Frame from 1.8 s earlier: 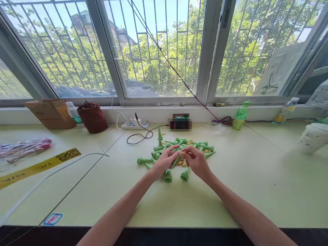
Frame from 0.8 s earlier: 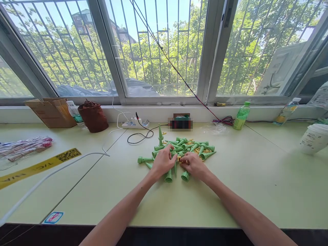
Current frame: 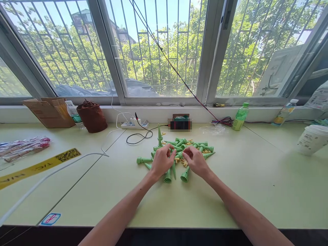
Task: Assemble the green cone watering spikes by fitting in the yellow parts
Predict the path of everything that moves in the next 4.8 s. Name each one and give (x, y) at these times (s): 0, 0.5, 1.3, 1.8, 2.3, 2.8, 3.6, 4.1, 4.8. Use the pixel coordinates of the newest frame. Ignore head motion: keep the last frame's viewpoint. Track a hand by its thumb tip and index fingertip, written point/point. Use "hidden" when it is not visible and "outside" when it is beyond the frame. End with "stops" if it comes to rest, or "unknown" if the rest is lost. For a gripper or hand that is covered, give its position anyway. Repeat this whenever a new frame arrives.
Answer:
small yellow valve part: (182, 154) (182, 153) (182, 152) (182, 151) (183, 151) (185, 150) (187, 147) stops
left hand: (176, 151)/(175, 152) (183, 159)/(183, 160) (181, 156)/(182, 158) (181, 156)/(182, 159) (180, 156)/(182, 158) (179, 154)/(179, 152) (175, 154)/(178, 151) (174, 153)/(178, 150) (177, 151)/(178, 152)
right hand: (183, 153)/(183, 154) (183, 151)/(184, 153) (184, 151)/(182, 151) (184, 151)/(181, 152) (184, 152)/(182, 155) (185, 151)/(185, 153) (188, 148)/(186, 151) stops

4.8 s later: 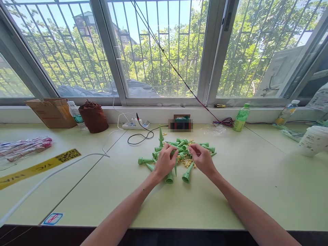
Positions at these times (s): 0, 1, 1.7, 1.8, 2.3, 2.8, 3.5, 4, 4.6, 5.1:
green cone watering spike: (176, 167) (176, 163) (178, 162) (178, 163) (179, 160) stops
small yellow valve part: (189, 146) (183, 152) stops
left hand: (178, 151)/(179, 152) (177, 150)/(177, 152) (179, 152)/(180, 150) (180, 154)/(182, 150) (183, 157)/(184, 153) stops
right hand: (189, 148)/(188, 150) (184, 154)/(181, 155) (183, 155)/(182, 156) (184, 154)/(182, 155) (183, 155)/(182, 154) (184, 152)/(184, 156) (183, 154)/(183, 155) (184, 152)/(186, 159) (183, 153)/(185, 159) (183, 154)/(183, 157)

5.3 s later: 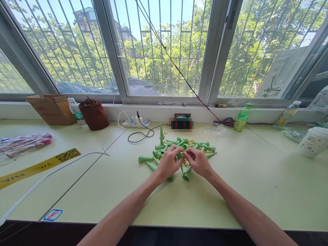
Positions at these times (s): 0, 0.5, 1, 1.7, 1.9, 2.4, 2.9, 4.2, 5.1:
right hand: (184, 153)/(185, 157) (183, 154)/(184, 156) (184, 152)/(187, 160) (185, 151)/(189, 161) (184, 154)/(185, 157) (184, 152)/(187, 160) (184, 154)/(185, 158) (185, 152)/(186, 158) (187, 148)/(192, 159)

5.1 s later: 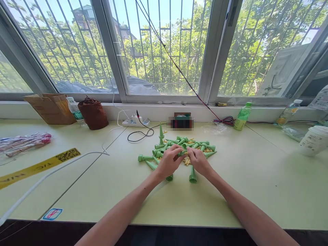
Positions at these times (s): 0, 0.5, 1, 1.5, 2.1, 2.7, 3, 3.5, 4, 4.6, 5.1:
green cone watering spike: (182, 153) (180, 150) (182, 153) (182, 153) (179, 149) (171, 144) (156, 137) (151, 137) (153, 140) stops
left hand: (186, 155)/(185, 156) (187, 155)/(183, 156) (186, 155)/(186, 155) (183, 156)/(187, 154) (185, 152)/(182, 153) (176, 143)/(173, 147) (155, 130)/(154, 134) (155, 135)/(153, 139) (157, 139)/(155, 143) (152, 132)/(150, 133) (180, 156)/(179, 154)
right hand: (187, 147)/(191, 158) (186, 149)/(189, 159) (187, 148)/(190, 158) (187, 147)/(190, 159) (189, 146)/(190, 156) (185, 152)/(189, 159) (184, 153)/(187, 160) (184, 153)/(188, 160) (184, 154)/(188, 161) (184, 154)/(188, 161) (186, 152)/(188, 159)

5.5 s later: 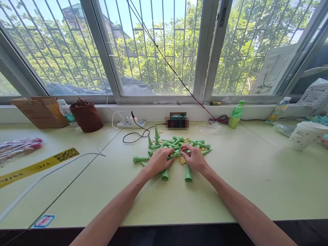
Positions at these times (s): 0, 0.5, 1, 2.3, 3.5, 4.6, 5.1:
green cone watering spike: (175, 154) (175, 154) (176, 152) (170, 147) (166, 145) (168, 146) (169, 147)
left hand: (173, 159)/(174, 155) (174, 158)/(177, 154) (174, 157)/(176, 151) (174, 145)/(169, 152) (169, 142)/(169, 146) (172, 144)/(170, 149) (173, 144)/(171, 150)
right hand: (182, 152)/(180, 149) (180, 154)/(179, 150) (181, 152)/(180, 147) (177, 155)/(177, 150) (180, 161)/(179, 157) (179, 157)/(176, 158) (179, 157)/(177, 159)

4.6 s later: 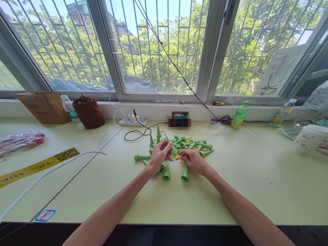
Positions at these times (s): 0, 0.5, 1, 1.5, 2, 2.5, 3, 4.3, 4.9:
small yellow valve part: (179, 156) (179, 155) (179, 155) (179, 154) (180, 152) (183, 146) stops
right hand: (181, 157)/(178, 157) (181, 156)/(178, 158) (181, 156)/(178, 157) (180, 155)/(178, 155) (181, 154)/(178, 154) (184, 146)/(183, 147) (183, 147)/(182, 147) (182, 148)/(183, 148) (183, 148)/(183, 145)

